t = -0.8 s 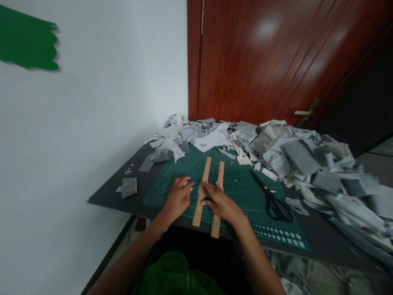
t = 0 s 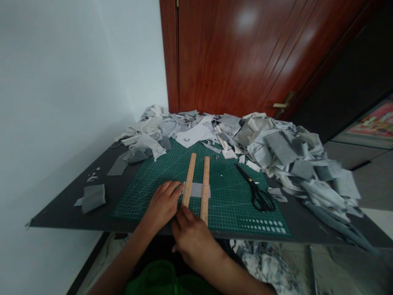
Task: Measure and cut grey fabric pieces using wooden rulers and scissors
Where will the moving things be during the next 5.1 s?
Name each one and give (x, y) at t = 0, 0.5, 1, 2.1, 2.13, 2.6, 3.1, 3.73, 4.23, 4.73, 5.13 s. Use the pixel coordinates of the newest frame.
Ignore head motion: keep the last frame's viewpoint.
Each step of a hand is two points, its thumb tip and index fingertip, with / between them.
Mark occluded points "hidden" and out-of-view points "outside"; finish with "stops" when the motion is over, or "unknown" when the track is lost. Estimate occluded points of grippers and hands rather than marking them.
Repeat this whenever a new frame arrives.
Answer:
wooden ruler: (187, 189) (217, 173) (229, 165) (219, 167) stops
wooden ruler: (205, 193) (205, 193) (205, 193) (206, 192) (206, 192) (225, 165) stops
black scissors: (256, 190) (256, 190) (256, 190) (256, 190) (256, 190) (256, 190) (257, 199) (268, 238) (241, 268) (236, 266) (232, 265)
small grey fabric rectangle: (196, 190) (197, 189) (197, 190) (197, 189) (197, 189) (195, 191) (192, 193) (198, 203) (201, 208) (203, 211) (202, 211)
left hand: (176, 195)/(185, 187) (182, 197)/(189, 188) (185, 201)/(192, 189) (185, 206)/(195, 193) (186, 206)/(195, 192) (190, 208)/(193, 196) (207, 234)/(205, 199) (210, 233)/(210, 203) (210, 233)/(213, 212) (209, 225)/(216, 214) (208, 226)/(215, 214)
right hand: (168, 238)/(171, 221) (230, 190)/(219, 182) (255, 177)/(254, 179) (196, 220)/(192, 207) (198, 221)/(193, 208) (231, 189)/(225, 181) (267, 222)/(263, 219) (275, 250)/(269, 239) outside/(226, 273) unknown

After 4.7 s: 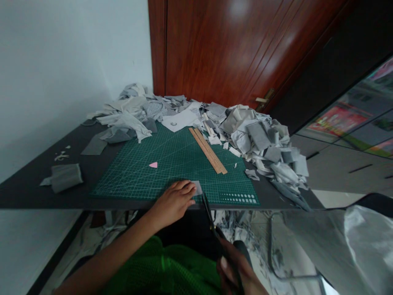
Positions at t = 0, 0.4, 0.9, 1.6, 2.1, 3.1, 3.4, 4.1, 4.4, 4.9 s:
black scissors: (216, 231) (213, 230) (212, 232) (212, 231) (212, 232) (211, 232) (212, 230) (208, 224) stops

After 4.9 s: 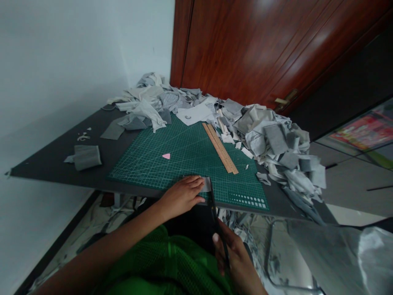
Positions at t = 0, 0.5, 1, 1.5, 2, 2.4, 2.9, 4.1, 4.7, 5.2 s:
black scissors: (217, 221) (217, 221) (217, 222) (217, 221) (217, 222) (217, 222) (218, 219) (217, 217) (219, 216) (263, 234)
right hand: (213, 233)/(209, 217) (214, 234)/(210, 217) (214, 234)/(209, 218) (213, 234)/(209, 218) (213, 235)/(209, 218) (215, 235)/(209, 219) (218, 230)/(210, 218) (216, 227)/(210, 214) (223, 229)/(214, 227) (262, 247)/(253, 242)

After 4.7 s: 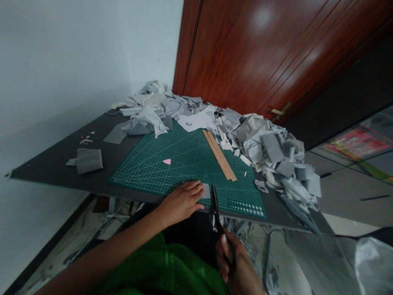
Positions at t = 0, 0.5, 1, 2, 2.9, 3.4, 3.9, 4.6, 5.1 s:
black scissors: (219, 224) (262, 243) (219, 215) (224, 226) (220, 230) (221, 231) (221, 229) stops
left hand: (203, 206)/(206, 194) (203, 213)/(204, 199) (202, 220)/(208, 202) (192, 201)/(196, 204) (189, 190)/(207, 193) (191, 191)/(208, 191) (193, 190)/(201, 194) (196, 188)/(202, 190) (197, 189)/(200, 192)
right hand: (223, 236)/(213, 235) (261, 256)/(252, 251) (232, 226)/(220, 219) (239, 249)/(223, 235) (229, 259)/(223, 240) (229, 250)/(219, 234) (231, 252)/(222, 235) (233, 249)/(222, 236) (225, 244)/(216, 229)

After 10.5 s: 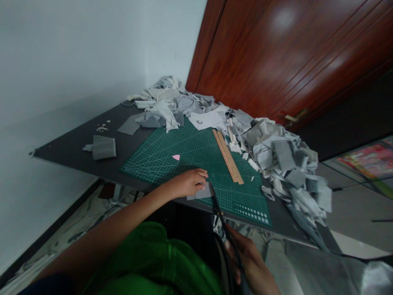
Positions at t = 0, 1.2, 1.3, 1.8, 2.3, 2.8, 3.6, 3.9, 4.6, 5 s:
black scissors: (225, 229) (225, 227) (225, 227) (225, 228) (223, 225) (256, 248) (229, 233) (225, 237) (227, 233) (229, 232)
small grey fabric rectangle: (199, 190) (199, 190) (199, 190) (199, 190) (199, 190) (201, 190) (203, 188) (203, 189) (205, 188) (203, 182)
left hand: (204, 188)/(204, 191) (205, 188)/(203, 191) (204, 188)/(203, 190) (204, 188)/(204, 191) (204, 188)/(204, 192) (198, 189)/(213, 193) (194, 193)/(212, 197) (204, 200)/(211, 196) (197, 192)/(207, 196) (209, 204)/(209, 191)
right hand: (225, 239)/(218, 224) (227, 237)/(219, 224) (227, 237)/(219, 223) (224, 237)/(220, 221) (228, 235)/(219, 223) (254, 253)/(243, 252) (236, 255)/(226, 235) (231, 258)/(223, 237) (237, 250)/(226, 235) (240, 253)/(226, 235)

